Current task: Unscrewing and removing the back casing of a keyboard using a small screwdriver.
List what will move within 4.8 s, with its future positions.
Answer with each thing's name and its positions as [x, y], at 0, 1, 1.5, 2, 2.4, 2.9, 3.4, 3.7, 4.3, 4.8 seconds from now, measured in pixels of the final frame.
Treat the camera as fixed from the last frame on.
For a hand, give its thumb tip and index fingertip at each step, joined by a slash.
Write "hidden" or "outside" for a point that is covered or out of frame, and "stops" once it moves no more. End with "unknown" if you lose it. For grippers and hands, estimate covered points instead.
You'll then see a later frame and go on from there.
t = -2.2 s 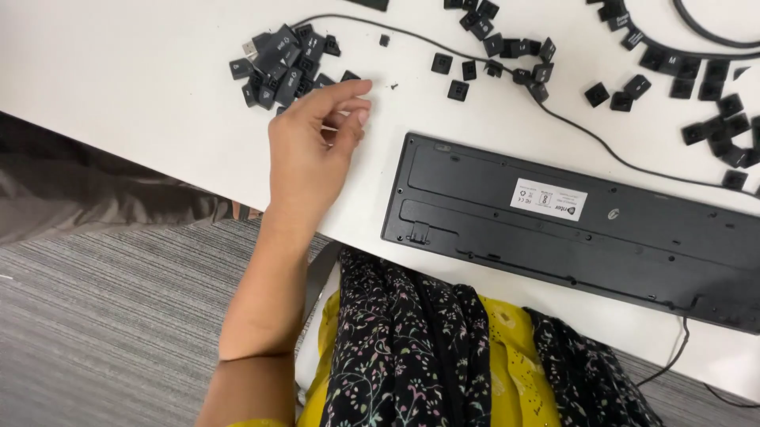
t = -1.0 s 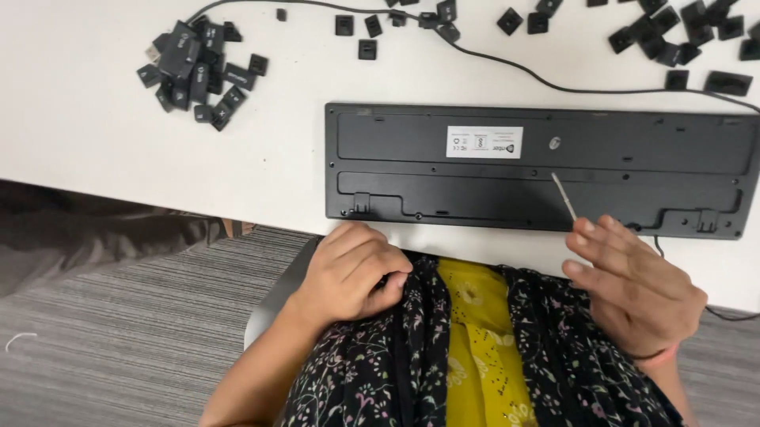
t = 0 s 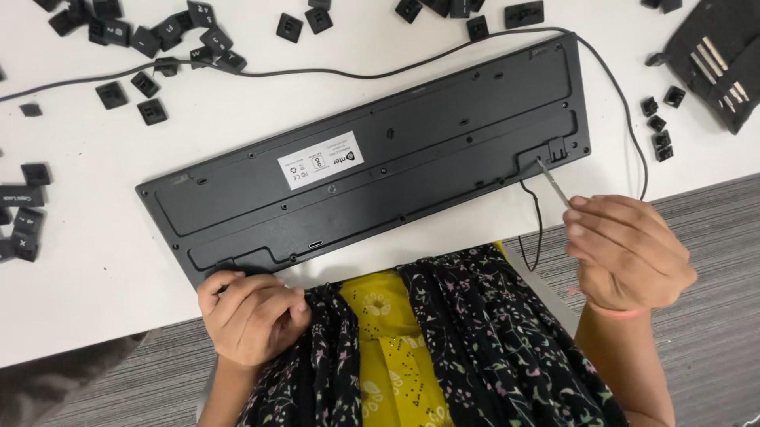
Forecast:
small metal screwdriver: [565, 202] [617, 128] [418, 209] [437, 196] [448, 260] [477, 294] [470, 287] [475, 285] [480, 252] [475, 245]
left hand: [299, 287]/[290, 293] [297, 281]/[291, 287] [307, 292]/[297, 289] [295, 290]/[289, 291] [186, 277]/[185, 280] [165, 251]/[161, 248] [151, 214]/[146, 203] [147, 226]/[135, 203] [154, 225]/[146, 212] [164, 220]/[160, 206]
right hand: [568, 233]/[578, 227] [645, 155]/[639, 146] [442, 226]/[445, 195] [460, 211]/[471, 184] [498, 242]/[479, 228] [503, 259]/[479, 234] [476, 286]/[445, 208] [483, 284]/[449, 209] [486, 248]/[458, 174] [478, 234]/[465, 164]

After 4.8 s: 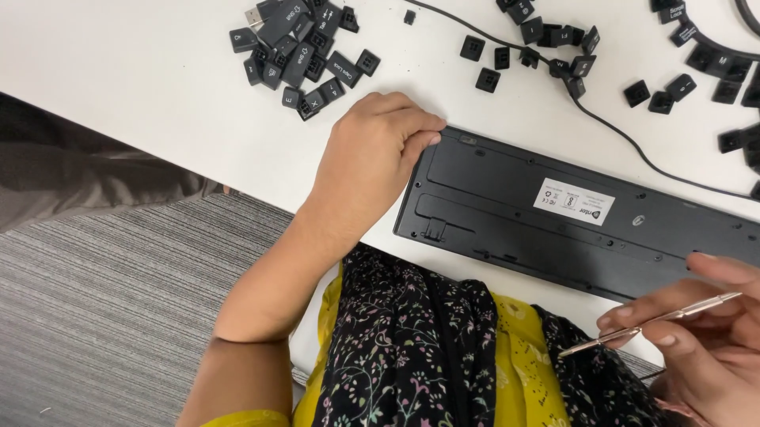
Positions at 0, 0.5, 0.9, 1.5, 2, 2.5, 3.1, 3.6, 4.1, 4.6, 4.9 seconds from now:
small metal screwdriver: [648, 324] [661, 307] [660, 282] [644, 270] [643, 327] [624, 255] [635, 290] [636, 289] [581, 168] [525, 141] [526, 137]
left hand: [435, 135]/[439, 124] [437, 143]/[440, 117] [428, 152]/[419, 118] [435, 157]/[434, 143] [485, 272]/[498, 250] [435, 141]/[452, 89] [417, 131]/[450, 17] [414, 125]/[455, 18] [432, 169]/[435, 108] [448, 188]/[446, 116] [450, 189]/[450, 117]
right hand: [658, 317]/[693, 257] [675, 300]/[707, 239] [678, 275]/[714, 221] [647, 260]/[692, 219] [689, 360]/[674, 321] [630, 258]/[658, 240] [648, 286]/[681, 265] [650, 279]/[682, 265] [607, 167]/[609, 150] [536, 134]/[534, 126] [538, 128]/[537, 119]

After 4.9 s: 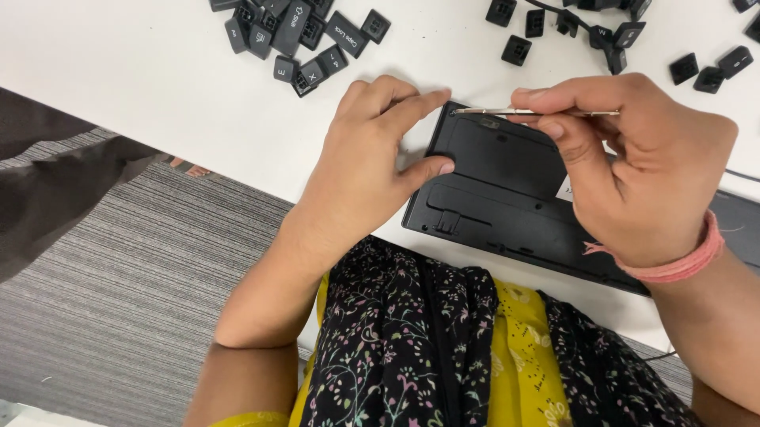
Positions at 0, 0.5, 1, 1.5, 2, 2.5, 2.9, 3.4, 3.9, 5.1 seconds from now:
small metal screwdriver: [537, 113] [534, 114] [528, 115] [500, 119] [457, 108] [461, 103] [464, 98] [469, 94] [476, 101] [470, 72]
left hand: [450, 172]/[449, 91] [448, 171]/[448, 94] [449, 172]/[450, 94] [449, 172]/[450, 94] [444, 118]/[445, 103] [455, 123]/[455, 98] [453, 112]/[446, 105] [454, 115]/[440, 97] [452, 109]/[448, 98] [458, 104]/[450, 78]
right hand: [551, 101]/[550, 91] [548, 106]/[548, 104] [538, 107]/[540, 95] [509, 126]/[523, 109] [456, 128]/[490, 113] [454, 111]/[461, 98] [467, 113]/[459, 109] [447, 99]/[487, 96] [460, 109]/[467, 99] [465, 75]/[465, 71]

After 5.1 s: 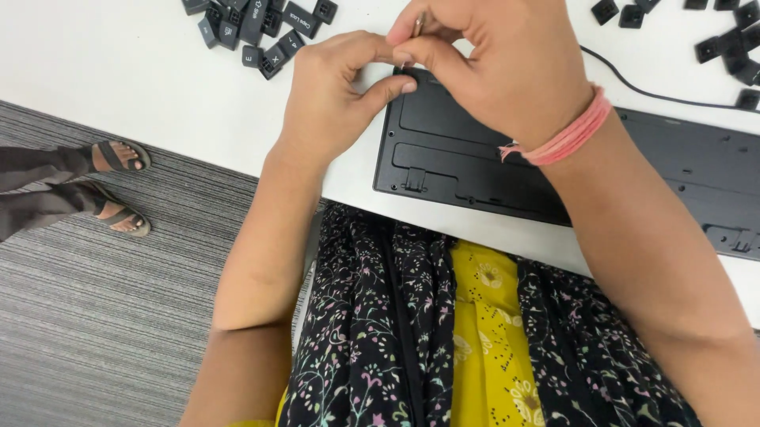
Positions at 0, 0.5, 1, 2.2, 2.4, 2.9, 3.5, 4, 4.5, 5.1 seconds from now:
small metal screwdriver: [412, 42] [410, 39] [401, 26] [398, 55] [416, 51] [418, 30] [420, 7] [424, 10] hidden hidden
left hand: [414, 78]/[402, 51] [406, 71]/[405, 49] [401, 63]/[400, 46] [406, 72]/[414, 60] [404, 71]/[405, 56] [400, 65]/[400, 56] [410, 58]/outside [407, 53]/outside [397, 47]/outside [414, 57]/outside
right hand: [407, 46]/[407, 41] [408, 41]/[386, 31] [385, 31]/[390, 20] outside [429, 40]/[381, 40] [409, 43]/[397, 52] [403, 4]/outside [389, 12]/[413, 12] [401, 34]/[392, 19] [408, 24]/[409, 9]

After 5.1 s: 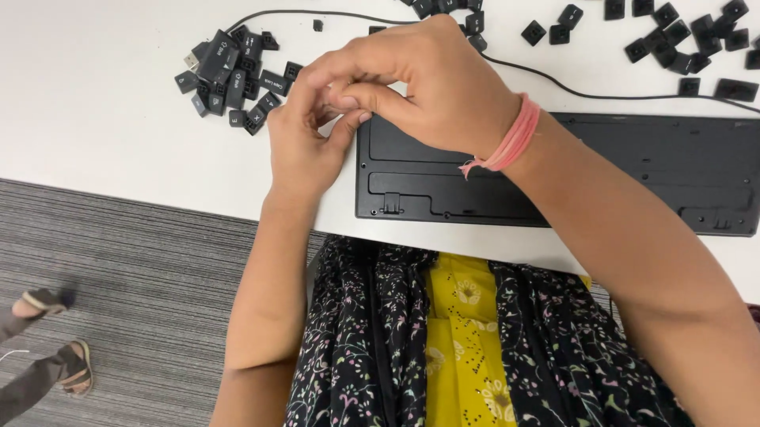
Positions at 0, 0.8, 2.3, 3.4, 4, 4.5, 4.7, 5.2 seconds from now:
small metal screwdriver: hidden hidden [336, 75] [597, 173] [625, 195] [609, 179] outside outside
left hand: [371, 105]/[344, 50] [361, 105]/[337, 58] [334, 110]/[312, 56] [391, 247]/[358, 95] [386, 229]/[378, 93] [383, 229]/[358, 85] [382, 230]/[348, 83] [382, 227]/[349, 88]
right hand: [343, 88]/[340, 77] [346, 90]/[333, 87] [334, 90]/[351, 86] [567, 185]/[566, 182] [607, 195]/[606, 197] [625, 182]/[605, 174] outside outside

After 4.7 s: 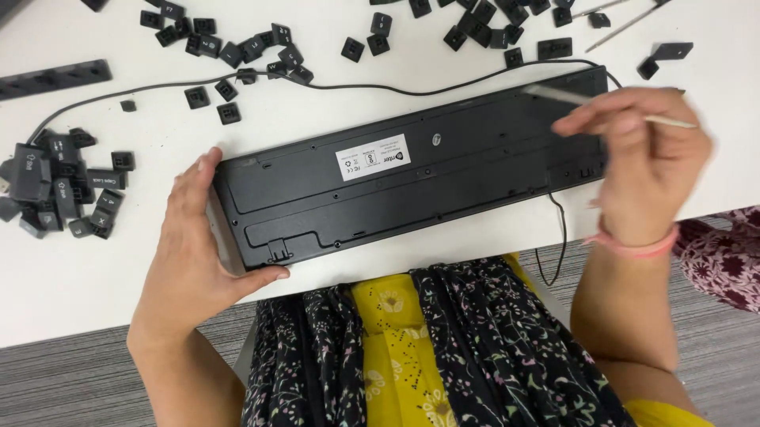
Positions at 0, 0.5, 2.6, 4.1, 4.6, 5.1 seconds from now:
small metal screwdriver: [612, 107] [676, 48] [613, 62] [334, 199] [257, 162] [263, 166]
left hand: [292, 275]/[206, 153] [292, 273]/[209, 157] [298, 273]/[230, 168] [300, 283]/[199, 176] [305, 284]/[178, 174] [309, 284]/[191, 177]
right hand: [616, 121]/[590, 114] [676, 60]/[669, 45] [719, 10]/[684, 13] [356, 208]/[318, 197] [257, 167]/[247, 163] [264, 163]/[255, 162]

